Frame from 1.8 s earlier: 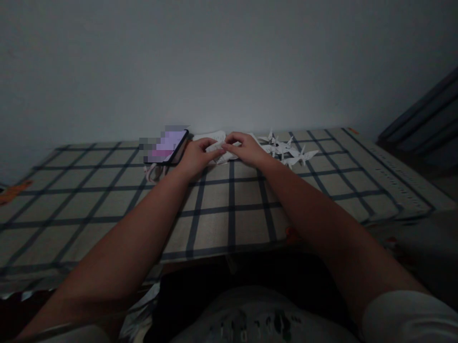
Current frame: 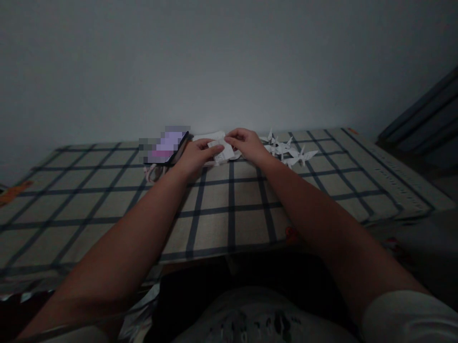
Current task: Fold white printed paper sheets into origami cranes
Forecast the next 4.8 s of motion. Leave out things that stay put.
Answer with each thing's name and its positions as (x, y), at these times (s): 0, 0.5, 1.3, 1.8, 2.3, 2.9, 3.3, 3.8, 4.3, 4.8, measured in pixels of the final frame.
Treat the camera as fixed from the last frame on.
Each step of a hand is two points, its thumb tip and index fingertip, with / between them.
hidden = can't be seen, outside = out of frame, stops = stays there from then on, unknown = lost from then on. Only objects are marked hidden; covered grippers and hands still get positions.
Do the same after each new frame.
folded white printed paper: (223, 151) (222, 146) (224, 143) (226, 145) (221, 144) (216, 142) (222, 151) (222, 153) (216, 149) (222, 147)
left hand: (225, 148)/(223, 147) (223, 147)/(219, 152) (217, 141)/(215, 145) (218, 142)/(215, 146) (216, 141)/(212, 148) (208, 135)/(208, 140) (218, 143)/(216, 149) (217, 144)/(216, 146) (213, 138)/(211, 141) (220, 142)/(219, 145)
right hand: (225, 139)/(227, 140) (224, 140)/(230, 145) (225, 140)/(227, 142) (223, 146)/(223, 146) (224, 141)/(226, 146) (223, 145)/(227, 149) (223, 143)/(225, 145) (222, 143)/(224, 146) (224, 143)/(227, 146) (225, 141)/(228, 143)

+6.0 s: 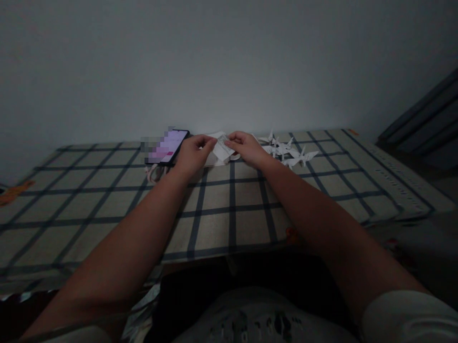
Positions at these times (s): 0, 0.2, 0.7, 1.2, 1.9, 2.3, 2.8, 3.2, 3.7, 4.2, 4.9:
left hand: (216, 141)/(216, 144) (217, 141)/(218, 143) (216, 141)/(205, 118) (215, 142)/(216, 135) (213, 139)/(218, 133) (219, 143)/(220, 134) (218, 139)/(219, 132) (219, 144)/(219, 134) (220, 148)/(222, 139) (221, 143)/(219, 145) (221, 145)/(221, 141)
right hand: (224, 143)/(226, 143) (226, 140)/(229, 141) (226, 141)/(229, 141) (230, 136)/(233, 137) (230, 135)/(233, 137) (230, 136)/(232, 137) (230, 135)/(227, 139) (230, 134)/(228, 140) (224, 141)/(223, 131) (223, 144)/(222, 147) (226, 143)/(221, 141)

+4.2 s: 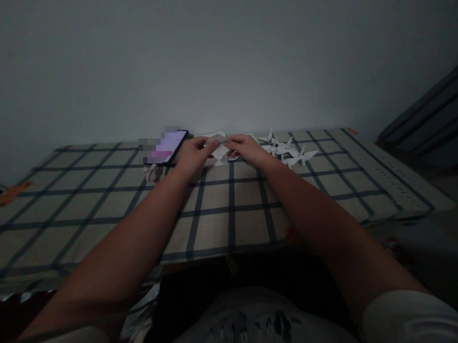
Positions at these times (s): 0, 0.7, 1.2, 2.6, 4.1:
left hand: (220, 142)/(218, 145) (220, 144)/(221, 141) (222, 147)/(221, 145) (224, 152)/(220, 136) (218, 145)/(209, 128)

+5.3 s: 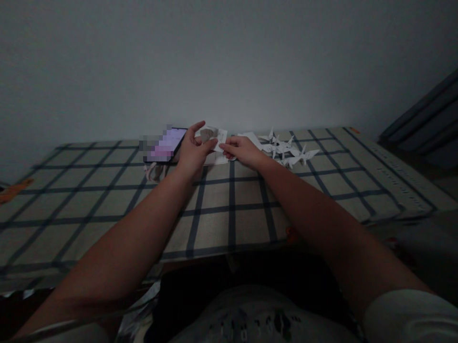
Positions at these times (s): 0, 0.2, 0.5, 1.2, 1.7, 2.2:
folded white printed paper: (214, 138) (212, 138) (215, 141) (221, 149) (222, 154) (222, 159)
left hand: (219, 139)/(204, 123) (216, 138)/(202, 123) (216, 145)/(211, 131) (219, 142)/(217, 137) (220, 141)/(216, 142) (220, 140)/(217, 141)
right hand: (218, 145)/(225, 153) (219, 149)/(224, 154) (222, 137)/(225, 140) (222, 142)/(223, 143) (220, 143)/(221, 145) (220, 146)/(222, 149)

